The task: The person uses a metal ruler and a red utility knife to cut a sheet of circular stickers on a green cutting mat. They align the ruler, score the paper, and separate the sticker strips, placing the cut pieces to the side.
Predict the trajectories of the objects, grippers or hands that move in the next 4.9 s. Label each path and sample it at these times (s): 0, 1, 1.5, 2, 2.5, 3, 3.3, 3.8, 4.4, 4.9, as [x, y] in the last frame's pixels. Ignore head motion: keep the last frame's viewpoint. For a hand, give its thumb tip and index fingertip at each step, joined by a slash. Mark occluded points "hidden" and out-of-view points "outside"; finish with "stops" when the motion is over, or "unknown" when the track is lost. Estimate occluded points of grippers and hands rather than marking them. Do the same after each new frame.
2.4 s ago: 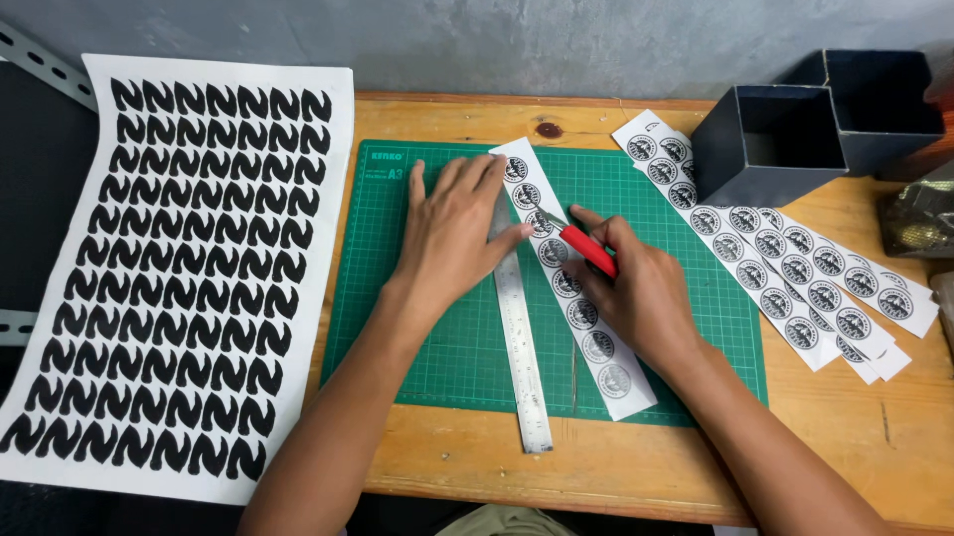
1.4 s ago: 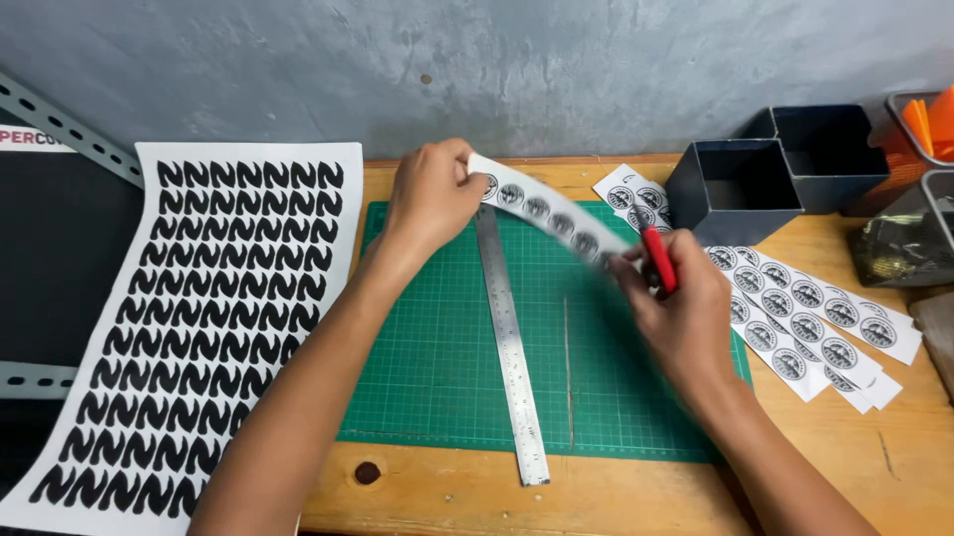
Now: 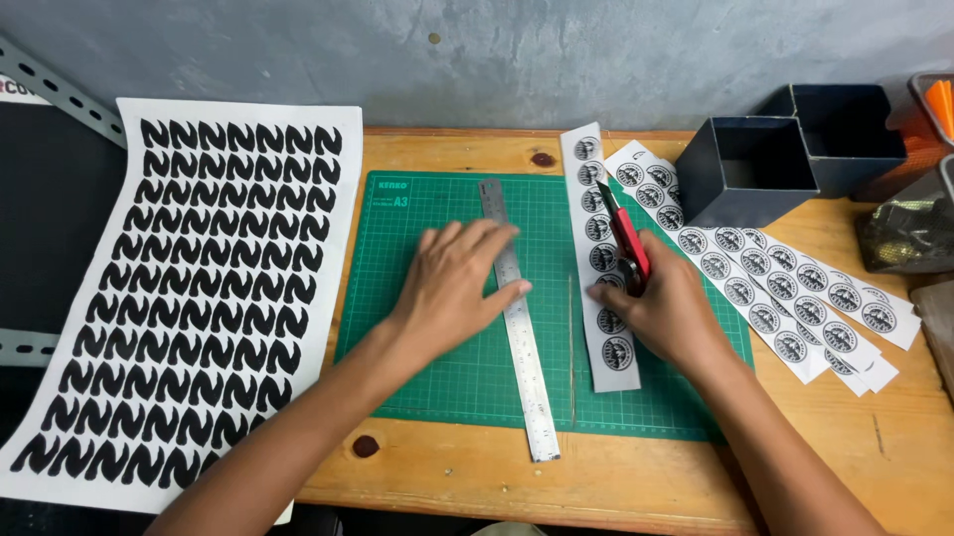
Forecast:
metal ruler: [516, 308] [514, 310] [514, 309] [513, 305] [514, 305] [504, 294] [503, 303] [502, 302] [490, 309] [486, 308]
red utility knife: [626, 234] [579, 283] [573, 277] [568, 287] [569, 285] [551, 300] [537, 314] [533, 313] [516, 331] [514, 330]
strip of circular stickers: [602, 256] [558, 289] [559, 288] [558, 295] [557, 289] [543, 296] [527, 296] [523, 292] [513, 301] [507, 299]
left hand: [521, 285]/[517, 231] [522, 277]/[506, 184] [507, 250]/[508, 151] [499, 227]/[510, 147] [510, 239]/[490, 152] [478, 203]/[465, 155] [472, 219]/[461, 174] [503, 260]/[479, 188] [497, 323]/[456, 228] [493, 311]/[447, 220]
right hand: [599, 292]/[623, 262] [551, 328]/[589, 307] [559, 319]/[587, 292] [554, 326]/[580, 296] [551, 311]/[588, 297] [542, 321]/[576, 305] [541, 330]/[555, 310] [542, 330]/[555, 308] [545, 346]/[536, 322] [548, 346]/[532, 320]

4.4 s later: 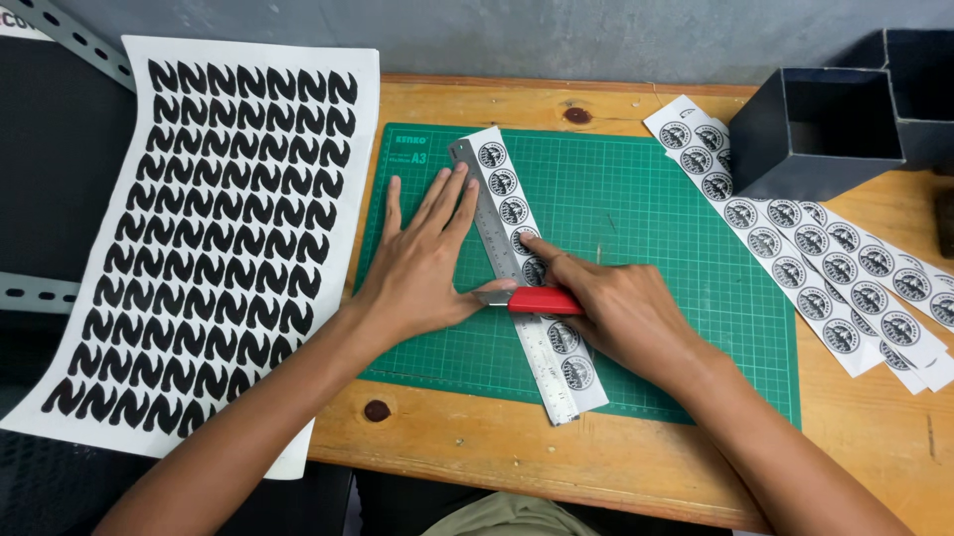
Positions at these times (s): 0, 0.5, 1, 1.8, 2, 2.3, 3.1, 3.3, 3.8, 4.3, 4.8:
left hand: [517, 291]/[477, 186] [512, 278]/[467, 178] [499, 297]/[476, 186] [520, 320]/[480, 218] [526, 324]/[478, 216] [526, 326]/[479, 214] [533, 335]/[481, 215] [533, 335]/[479, 215] [534, 332]/[480, 215] stops
right hand: [567, 318]/[558, 293] [570, 318]/[555, 290] [572, 316]/[557, 289] [557, 316]/[562, 285] [575, 306]/[576, 288] stops

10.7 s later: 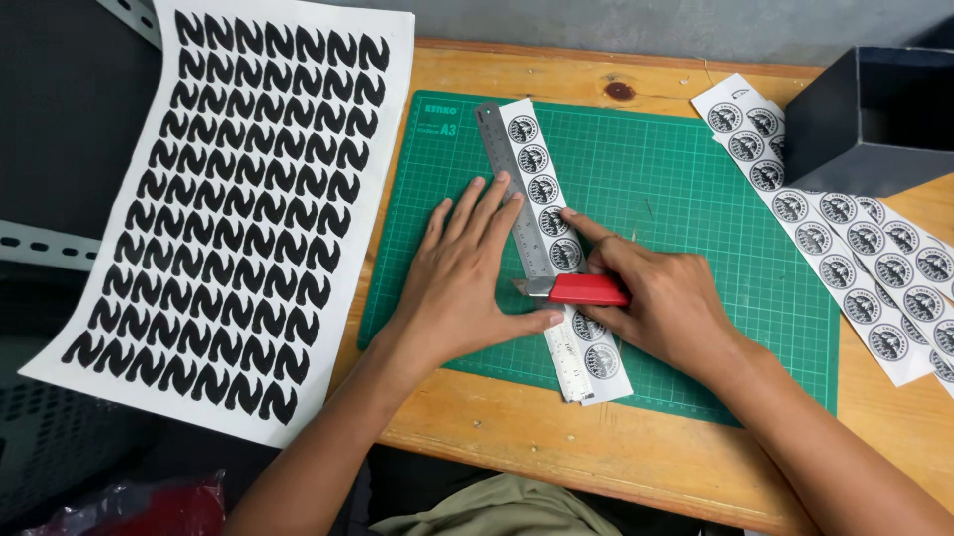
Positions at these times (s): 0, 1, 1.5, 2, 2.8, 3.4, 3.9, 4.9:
red utility knife: [578, 289] [678, 191] [681, 186] [679, 185] [619, 228] [601, 240] [600, 240] [595, 246]
left hand: [560, 317]/[521, 194] [541, 267]/[514, 198] [536, 264]/[513, 200] [533, 267]/[514, 199] [541, 268]/[514, 198] stops
right hand: [587, 296]/[608, 279] [623, 224]/[637, 229] [627, 218]/[636, 218] [627, 220]/[636, 217] [581, 264]/[617, 250] [572, 271]/[607, 255] stops

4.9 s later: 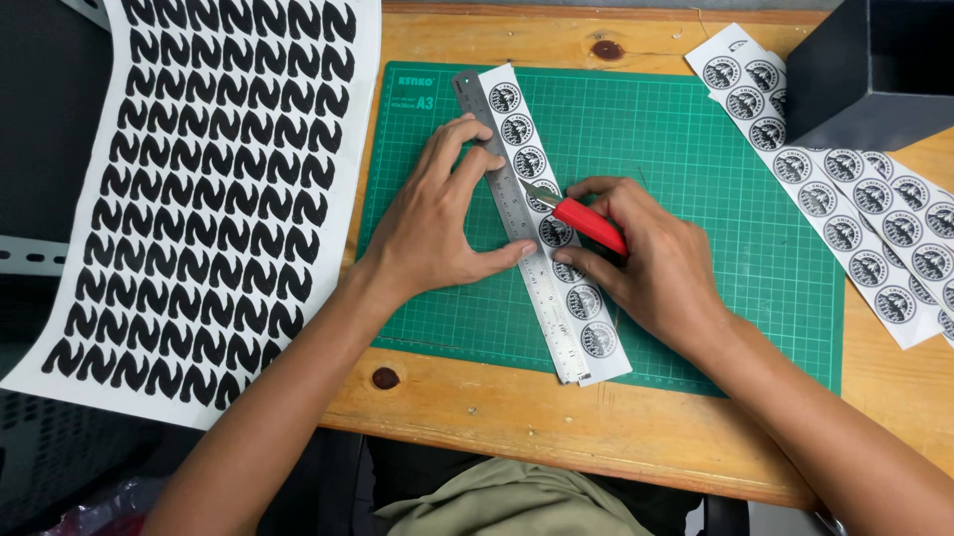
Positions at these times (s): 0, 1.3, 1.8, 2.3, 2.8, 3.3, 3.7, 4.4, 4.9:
red utility knife: [583, 220] [580, 246] [578, 249] [575, 249] [576, 250] [585, 245] [612, 221] [626, 184] [522, 25]
right hand: [561, 251]/[594, 232] [574, 318]/[604, 254] [572, 319]/[606, 258] [572, 314]/[602, 260] [570, 316]/[606, 261] [575, 295]/[604, 255] [582, 273]/[610, 242] [591, 228]/[590, 203] [542, 59]/[542, 29]

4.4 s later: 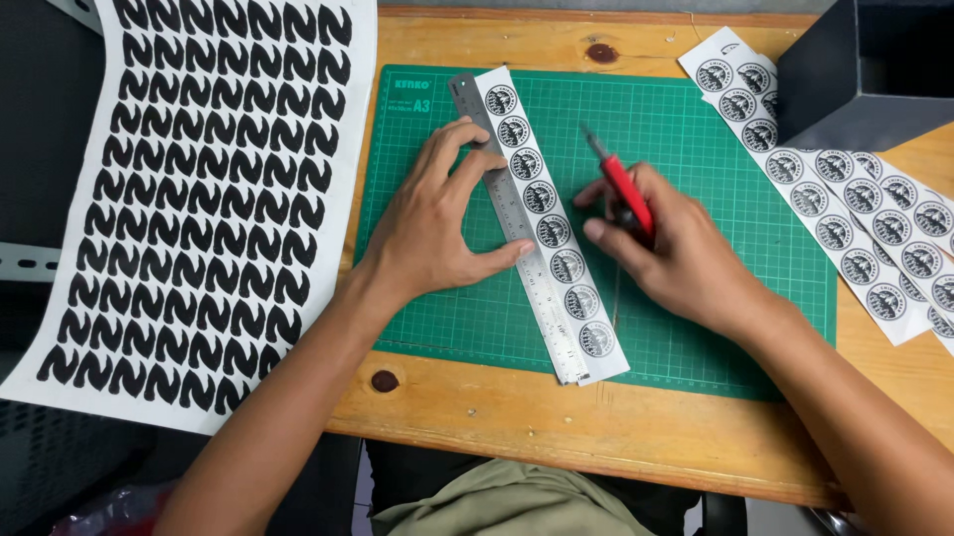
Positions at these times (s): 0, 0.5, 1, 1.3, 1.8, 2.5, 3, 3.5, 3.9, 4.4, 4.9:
red utility knife: [623, 186] [518, 28] [502, 68] [497, 79] [495, 83] [495, 85] [495, 81] [495, 81] [496, 81] [571, 19] outside
left hand: [534, 245]/[503, 168] [531, 243]/[500, 165] [535, 269]/[505, 135] [537, 265]/[505, 135] [541, 265]/[506, 138] [539, 266]/[507, 138] [539, 269]/[489, 120] [539, 266]/[491, 122] [539, 266]/[491, 122] [540, 269]/[493, 142] [539, 268]/[490, 143]
right hand: [588, 230]/[588, 205] [538, 62]/[538, 33] [532, 86]/[510, 57] [530, 88]/[503, 64] [522, 90]/[500, 64] [523, 92]/[501, 63] [521, 89]/[499, 64] [519, 91]/[501, 64] [518, 91]/[500, 64] [554, 39]/[535, 10] [527, 20]/[540, 15]

